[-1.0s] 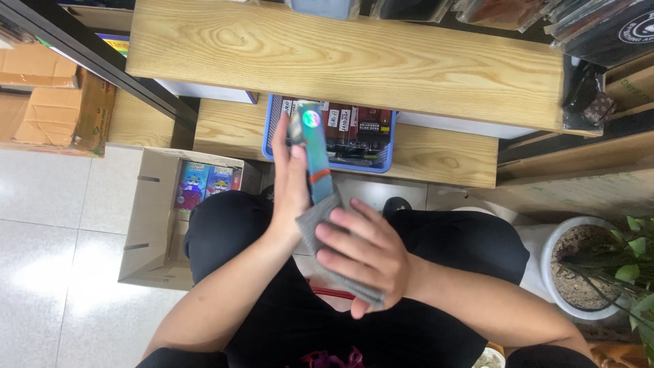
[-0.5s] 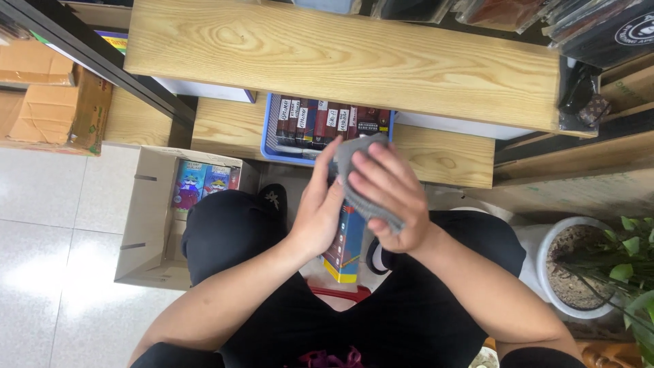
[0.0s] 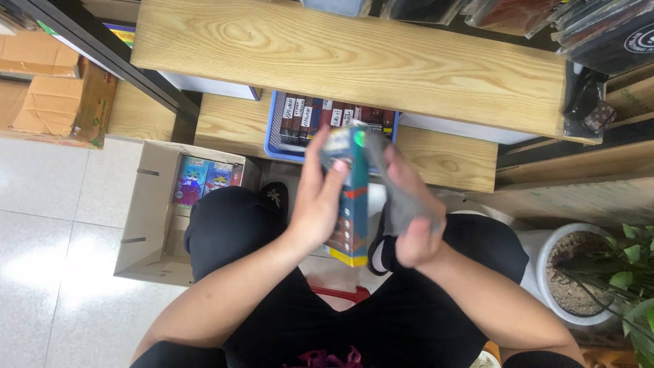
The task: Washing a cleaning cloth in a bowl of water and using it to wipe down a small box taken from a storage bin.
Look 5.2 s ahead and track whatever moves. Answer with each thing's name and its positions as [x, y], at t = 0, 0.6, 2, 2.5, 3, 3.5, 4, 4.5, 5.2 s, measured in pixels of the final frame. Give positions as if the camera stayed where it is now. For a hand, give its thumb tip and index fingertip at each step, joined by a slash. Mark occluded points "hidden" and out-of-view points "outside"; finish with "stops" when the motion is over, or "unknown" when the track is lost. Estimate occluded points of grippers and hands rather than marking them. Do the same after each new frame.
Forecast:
teal printed box: [347, 194] [354, 213] [350, 194] [319, 160] [348, 221] [326, 178] [352, 227] [302, 167] [351, 224]
gray cleaning cloth: [399, 189] [364, 179] [427, 178] [340, 214] [367, 190] [330, 220] [367, 175] [325, 220] [371, 170]
left hand: [341, 160]/[327, 123] [344, 176]/[336, 132] [366, 175]/[348, 153] [295, 132]/[314, 134] [335, 162]/[378, 159] [275, 135]/[318, 103] [347, 165]/[381, 171] [244, 109]/[295, 98] [347, 162]/[378, 164]
right hand: [427, 225]/[387, 169] [377, 229]/[354, 184] [477, 170]/[399, 144] [333, 286]/[303, 236] [344, 240]/[334, 193] [318, 284]/[296, 243] [363, 214]/[354, 162] [316, 292]/[291, 252] [364, 203]/[356, 155]

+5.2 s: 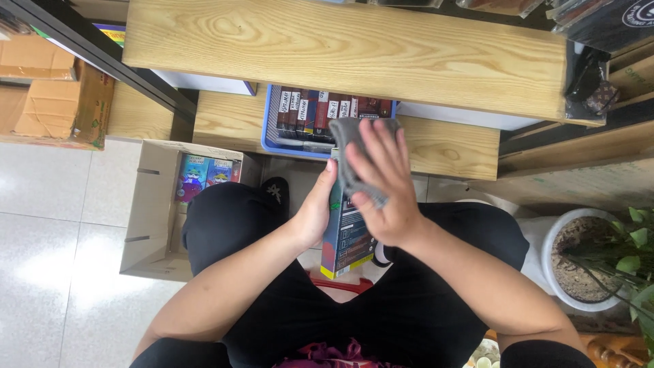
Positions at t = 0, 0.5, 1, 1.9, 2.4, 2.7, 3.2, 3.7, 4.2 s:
teal printed box: [345, 215] [265, 139] [296, 144] [311, 171] [361, 191] [370, 188] [364, 179] [372, 181] [367, 175]
gray cleaning cloth: [362, 158] [369, 173] [372, 183] [368, 192] [392, 164] [408, 147] [404, 153] [383, 165] [395, 158]
left hand: [339, 152]/[372, 153] [215, 131]/[242, 110] [322, 165]/[299, 138] [348, 178]/[289, 128] [378, 209]/[371, 156] [385, 217]/[382, 150] [374, 193]/[375, 145] [374, 188]/[378, 145] [374, 197]/[367, 145]
right hand: [356, 193]/[347, 144] [412, 154]/[369, 144] [414, 165]/[370, 148] [393, 159]/[355, 154] [424, 137]/[380, 131] [449, 118]/[399, 110] [437, 120]/[400, 114] [412, 133]/[377, 130] [427, 132]/[392, 123]

